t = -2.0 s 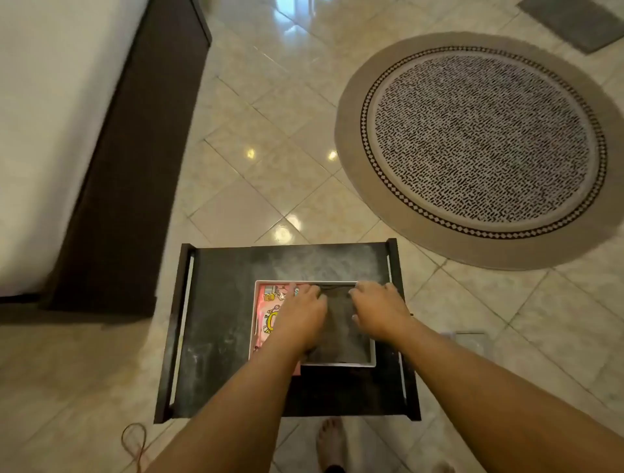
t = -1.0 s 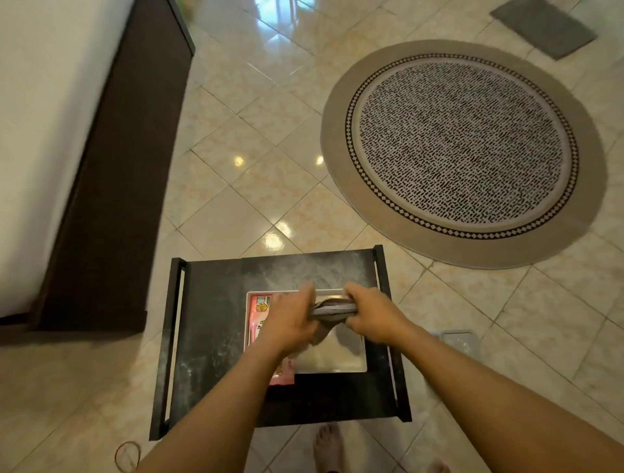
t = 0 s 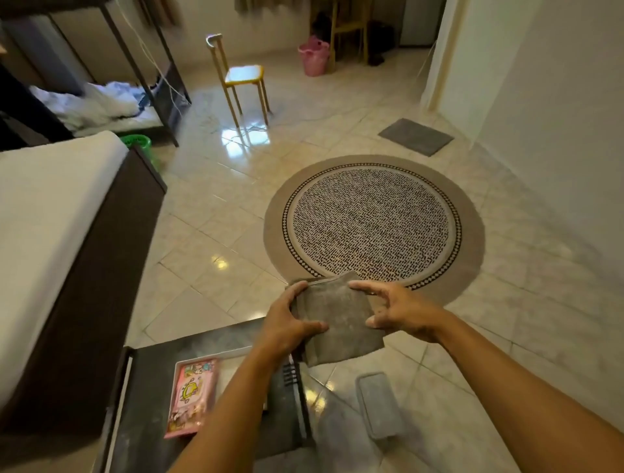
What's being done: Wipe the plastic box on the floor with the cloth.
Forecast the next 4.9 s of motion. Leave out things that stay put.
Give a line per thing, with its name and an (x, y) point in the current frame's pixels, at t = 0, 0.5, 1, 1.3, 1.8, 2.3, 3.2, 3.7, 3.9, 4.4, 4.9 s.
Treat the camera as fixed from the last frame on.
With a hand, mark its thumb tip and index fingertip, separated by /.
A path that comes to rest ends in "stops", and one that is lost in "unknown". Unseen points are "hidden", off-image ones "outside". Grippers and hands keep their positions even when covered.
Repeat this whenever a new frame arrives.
folded gray cloth: (334, 319) (377, 370) (372, 405) (373, 406) (372, 424) (368, 420) (364, 413) (363, 413) (364, 415) stops
left hand: (330, 326)/(311, 283) (374, 376)/(350, 336) (372, 407)/(357, 377) (368, 407)/(358, 382) (385, 429)/(383, 402) (383, 419)/(381, 396) (378, 407)/(375, 386) (380, 409)/(378, 387) (379, 410)/(375, 387) (384, 417)/(379, 392) (376, 416)/(371, 393)
right hand: (367, 327)/(347, 286) (404, 377)/(385, 335) (392, 398)/(386, 368) (393, 401)/(388, 373) (394, 431)/(389, 391) (391, 424)/(384, 390) (388, 423)/(383, 389) (385, 418)/(380, 385) stops

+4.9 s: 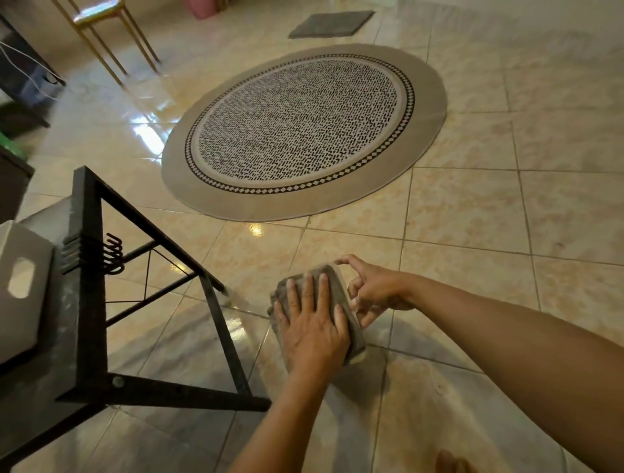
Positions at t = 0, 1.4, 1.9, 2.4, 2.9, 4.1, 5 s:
folded gray cloth: (317, 318) (299, 305) (314, 340) (317, 347) (299, 317) (289, 314) (281, 309)
left hand: (337, 305)/(318, 272) (319, 284)/(300, 255) (346, 323)/(316, 292) (352, 327)/(322, 294) (327, 301)/(316, 269) (320, 297)/(304, 265) (306, 283)/(291, 253)
right hand: (355, 308)/(330, 259) (347, 306)/(324, 260) (350, 304)/(325, 261) (350, 307)/(324, 263) (344, 307)/(319, 261) (338, 309)/(313, 263) (328, 302)/(311, 266)

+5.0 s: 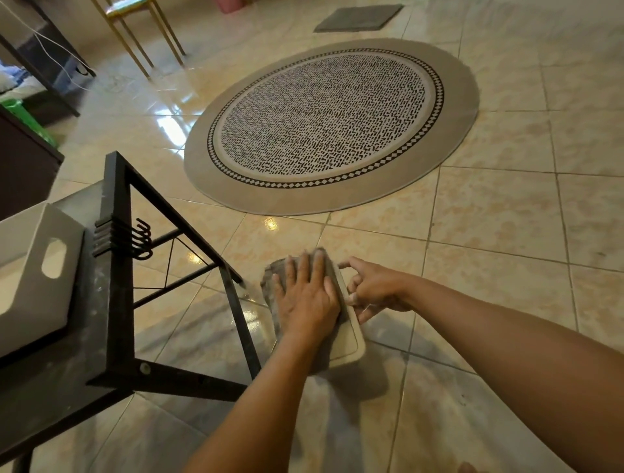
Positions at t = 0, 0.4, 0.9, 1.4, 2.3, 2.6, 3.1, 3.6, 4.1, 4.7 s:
folded gray cloth: (302, 304) (305, 304) (300, 308) (307, 342) (304, 308) (301, 311) (302, 299) (310, 296) (310, 304) (318, 306)
pale plastic box with lid: (333, 327) (333, 327) (333, 327) (333, 327) (334, 309) (334, 308) (319, 305) (328, 298) (310, 303) (310, 303)
left hand: (330, 279)/(315, 248) (331, 284)/(319, 251) (329, 287)/(308, 254) (342, 327)/(315, 290) (340, 298)/(335, 262) (337, 298)/(325, 262) (326, 297)/(315, 264) (344, 289)/(334, 254) (344, 300)/(339, 263) (347, 297)/(338, 262)
right hand: (351, 300)/(334, 263) (347, 302)/(327, 257) (348, 302)/(326, 258) (346, 304)/(325, 260) (382, 283)/(375, 279) (370, 284)/(353, 261) (367, 293)/(349, 254) (366, 290)/(349, 254) (364, 292)/(346, 255) (365, 294)/(344, 257)

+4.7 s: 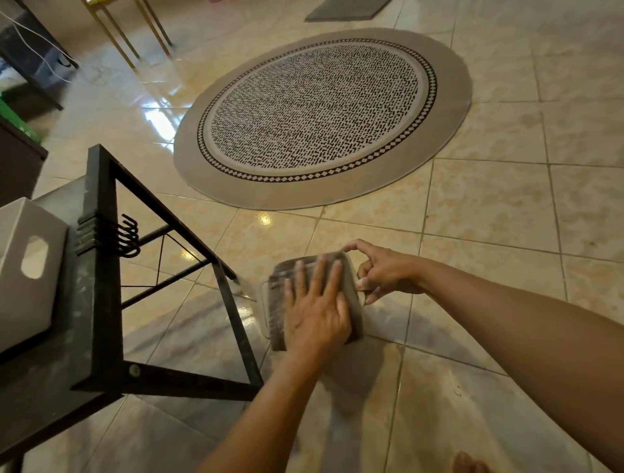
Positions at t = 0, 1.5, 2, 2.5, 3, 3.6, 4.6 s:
folded gray cloth: (314, 301) (308, 301) (316, 297) (307, 290) (308, 295) (307, 293) (300, 291)
left hand: (343, 292)/(334, 257) (337, 295)/(322, 262) (348, 290)/(327, 257) (333, 276)/(313, 245) (340, 294)/(344, 260) (334, 281)/(330, 247) (324, 278)/(312, 246)
right hand: (361, 288)/(339, 251) (351, 282)/(333, 247) (354, 282)/(334, 245) (356, 282)/(335, 246) (358, 283)/(334, 247) (354, 283)/(330, 248) (346, 278)/(329, 245)

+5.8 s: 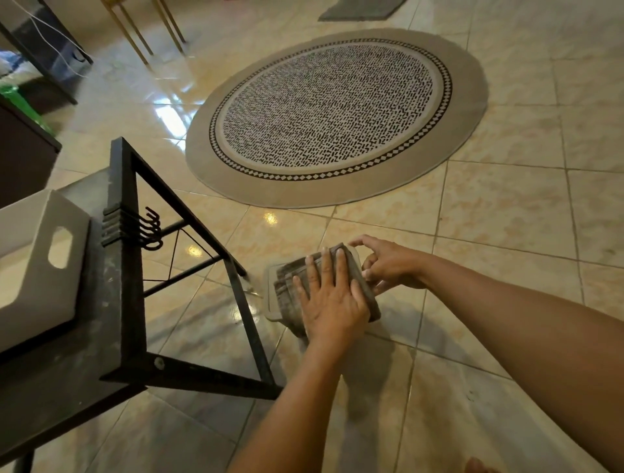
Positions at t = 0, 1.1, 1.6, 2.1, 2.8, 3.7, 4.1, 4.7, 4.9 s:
folded gray cloth: (326, 292) (289, 288) (309, 287) (320, 285) (323, 281) (317, 283) (321, 283) (307, 282) (314, 302)
pale plastic box with lid: (316, 291) (316, 291) (327, 279) (342, 282) (345, 289) (330, 293) stops
left hand: (355, 281)/(334, 248) (311, 272)/(298, 243) (336, 289)/(335, 254) (350, 269)/(336, 240) (344, 272)/(333, 240) (345, 265)/(331, 235) (355, 265)/(334, 237) (328, 262)/(313, 234) (342, 288)/(324, 257)
right hand: (366, 278)/(347, 245) (363, 274)/(348, 251) (368, 248)/(364, 245) (367, 275)/(357, 251) (362, 286)/(345, 237) (363, 291)/(343, 238) (368, 290)/(342, 238) (357, 293)/(333, 241) (359, 291)/(333, 242)

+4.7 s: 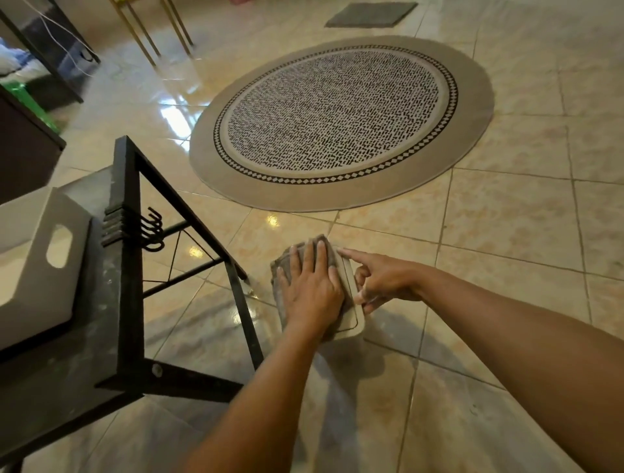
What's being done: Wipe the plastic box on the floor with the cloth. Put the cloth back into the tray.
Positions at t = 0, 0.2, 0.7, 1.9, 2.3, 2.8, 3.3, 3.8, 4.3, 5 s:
folded gray cloth: (310, 288) (316, 309) (325, 284) (324, 290) (320, 293) (322, 306) (324, 280) (298, 261) outside outside
left hand: (332, 269)/(317, 239) (346, 295)/(327, 263) (314, 264)/(277, 248) (343, 275)/(329, 245) (342, 277)/(333, 246) (354, 297)/(334, 261) (312, 270)/(302, 288) (291, 250)/(283, 248) outside outside
right hand: (360, 300)/(337, 247) (362, 298)/(337, 247) (366, 286)/(352, 241) (367, 287)/(339, 240) (361, 281)/(337, 243) (361, 282)/(336, 241) (365, 276)/(343, 236) (347, 266)/(348, 226) (48, 171)/(14, 56) outside

